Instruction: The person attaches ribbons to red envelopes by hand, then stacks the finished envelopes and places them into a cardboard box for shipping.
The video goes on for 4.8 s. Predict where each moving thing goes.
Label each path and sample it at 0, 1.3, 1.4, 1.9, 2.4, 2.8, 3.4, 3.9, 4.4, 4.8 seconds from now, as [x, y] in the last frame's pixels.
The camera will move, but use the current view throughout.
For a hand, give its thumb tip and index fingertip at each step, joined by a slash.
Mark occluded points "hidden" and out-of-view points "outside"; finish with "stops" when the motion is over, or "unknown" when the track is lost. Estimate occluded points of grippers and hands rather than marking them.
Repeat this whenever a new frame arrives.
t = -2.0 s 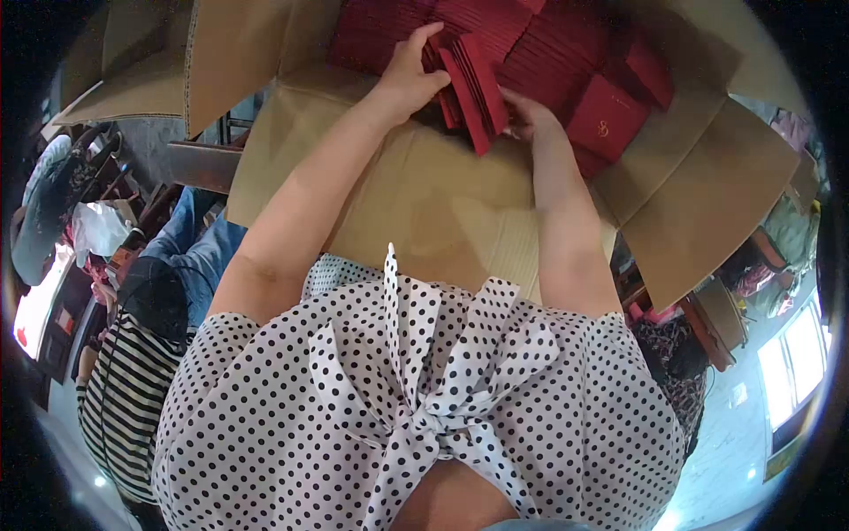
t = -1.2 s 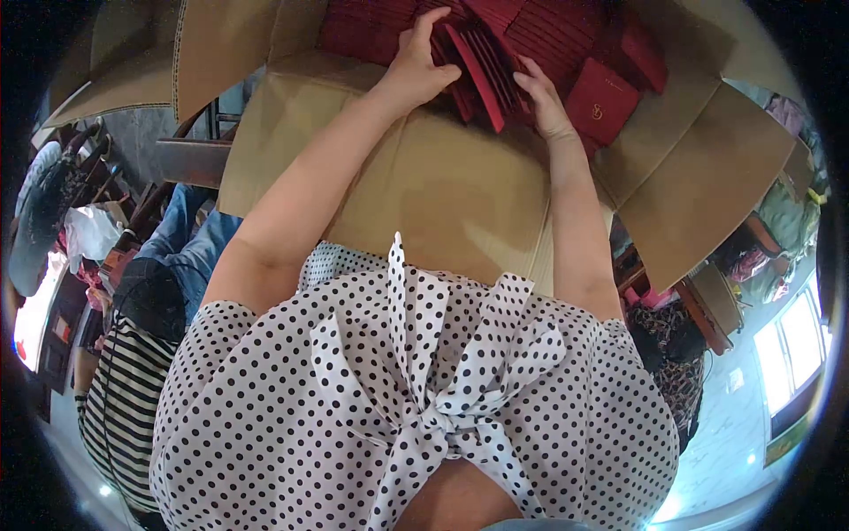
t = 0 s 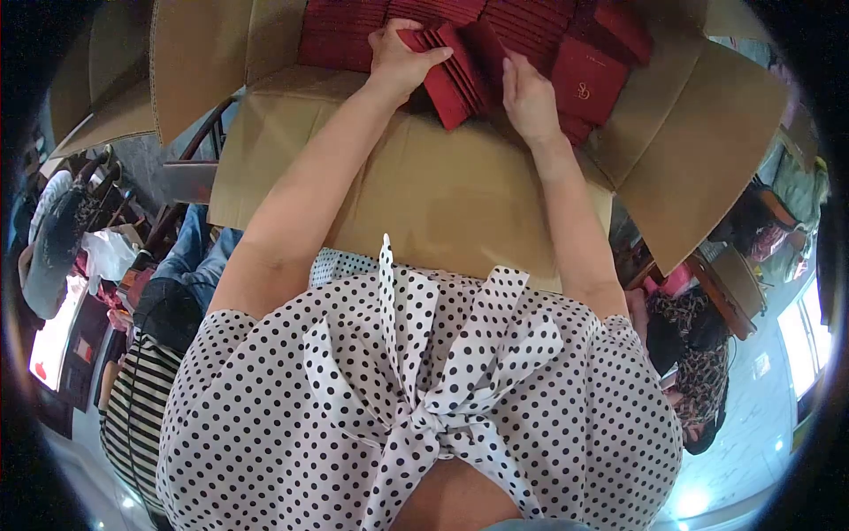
small stack of red envelopes: [460, 70] [464, 59] [464, 60] [469, 55] [495, 45] [461, 61] [461, 60] [465, 35] [459, 40] [448, 31]
thin bunch of red envelopes: hidden [456, 72] [456, 75] [441, 81] [445, 72] [451, 86] [453, 86] [434, 75] [379, 53] [437, 69]
left hand: [444, 52]/[412, 27] [442, 50]/[439, 28] [439, 51]/[437, 28] [422, 51]/[421, 35] [428, 49]/[416, 33] [456, 34]/[419, 15] [440, 37]/[431, 8] [423, 47]/[398, 22] [343, 32]/[337, 20] [407, 33]/[404, 26]
right hand: [493, 67]/[498, 56] [484, 56]/[494, 38] [473, 59]/[492, 36] [462, 81]/[491, 31] [497, 63]/[508, 40] [468, 65]/[489, 43] [470, 63]/[499, 40] [466, 61]/[491, 22] [458, 59]/[485, 39] [453, 50]/[485, 32]

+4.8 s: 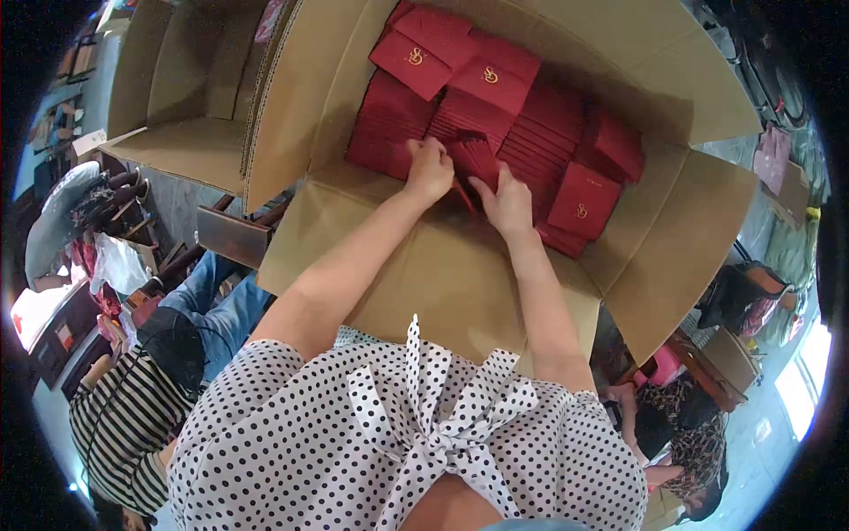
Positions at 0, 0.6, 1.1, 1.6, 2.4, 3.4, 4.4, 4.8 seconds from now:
small stack of red envelopes: [475, 162] [485, 140] [509, 170] [559, 204] [582, 312] [522, 515] [510, 488] [545, 484]
red plastic stool: hidden hidden hidden hidden [518, 336] [518, 336] [518, 336] [522, 317]
left hand: [442, 157]/[441, 150] [453, 44]/[458, 37] [417, 90]/[428, 71] [498, 183]/[490, 148] [544, 256]/[574, 160] [552, 446]/[549, 433] [499, 369]/[496, 356] [473, 296]/[474, 283]
right hand: [477, 180]/[502, 164] [474, 183]/[494, 168] [475, 185]/[493, 175] [516, 186]/[529, 181] [561, 271]/[557, 249] [510, 456]/[516, 445] [507, 490]/[504, 494] [488, 275]/[498, 263]

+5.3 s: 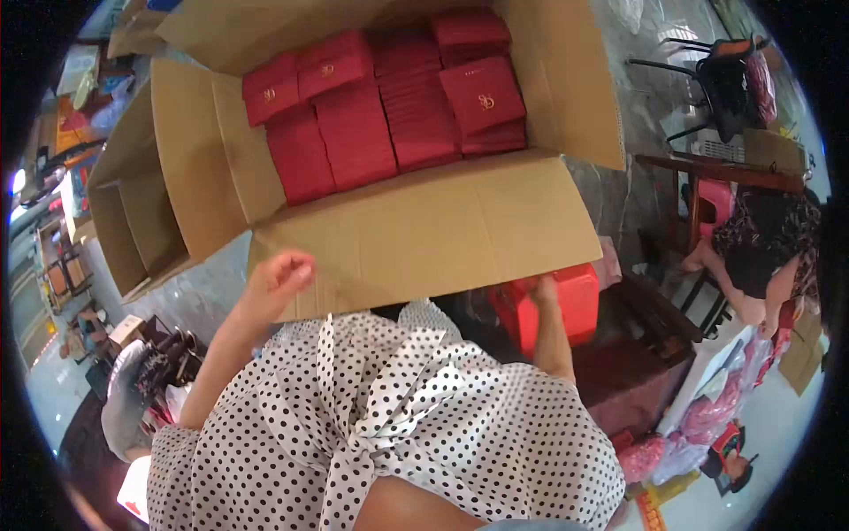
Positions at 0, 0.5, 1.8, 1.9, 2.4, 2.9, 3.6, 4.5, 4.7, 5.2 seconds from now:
thick stack of red envelopes: [470, 33] [470, 33] [470, 33] [470, 33] [440, 35] [436, 42] [462, 32] [435, 136] [454, 135] [499, 155]
red plastic stool: [554, 305] [534, 283] stops
red envelope with gold logo: [482, 94] [452, 92] [365, 123] [374, 125] [398, 143] [389, 154] [395, 90] stops
left hand: [306, 268]/[312, 261] [426, 90]/[402, 68] [351, 153]/[351, 142] [357, 155]/[359, 142] [376, 182]/[372, 159] [444, 157]/[440, 138] [461, 89]/[454, 88] [419, 116]/[459, 110] [441, 111]/[476, 108] [491, 111]/[514, 109]
right hand: [532, 279]/[533, 270] [453, 168]/[452, 147] [450, 41]/[446, 19] [450, 37]/[445, 18] [466, 72]/[445, 29] [460, 54]/[441, 17] [469, 30]/[468, 9] [452, 124]/[470, 110] [498, 129]/[503, 129] [561, 176]/[561, 151]

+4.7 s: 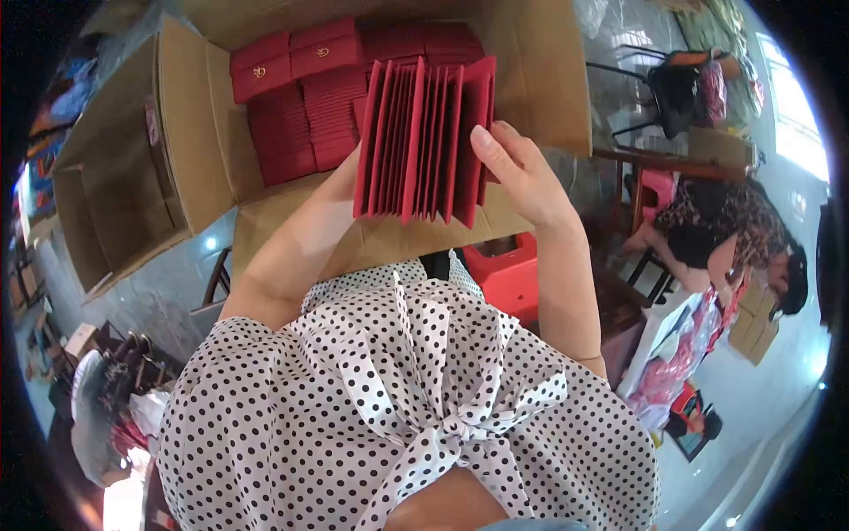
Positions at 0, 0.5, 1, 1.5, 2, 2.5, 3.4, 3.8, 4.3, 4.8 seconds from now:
thick stack of red envelopes: [424, 139] [481, 171] [535, 209] [582, 296] [569, 278] [569, 309] [547, 303] [552, 308] [584, 344] [557, 366]
few red envelopes with gold logo: hidden hidden hidden hidden hidden hidden hidden hidden [483, 257] [484, 293]
left hand: [410, 113]/[443, 112] [462, 115]/[479, 113] unknown
right hand: [475, 135]/[472, 134] [536, 183]/[536, 158] [529, 201]/[546, 182] [566, 268]/[594, 248] [568, 280]/[592, 262] [548, 280]/[573, 274] [533, 273]/[562, 272] [533, 273]/[579, 270] [498, 296]/[509, 282] [525, 345]/[531, 330]

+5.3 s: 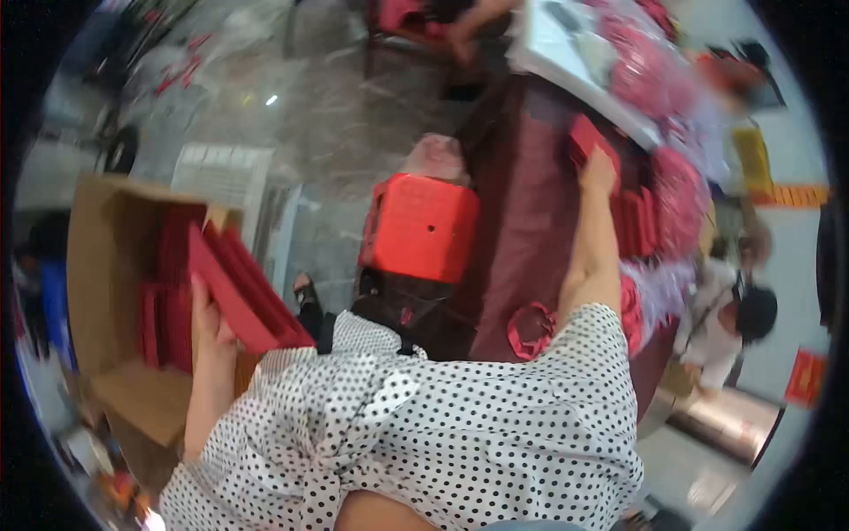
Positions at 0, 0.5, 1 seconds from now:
thick stack of red envelopes: [593, 146] [589, 151] [351, 226]
few red envelopes with gold logo: [243, 289] [216, 310] [205, 286]
left hand: [192, 274]/[226, 245] [169, 307]/[196, 281] [177, 302]/[187, 283]
right hand: [589, 160]/[598, 152] [579, 175]/[614, 145] [202, 249]/[209, 224]

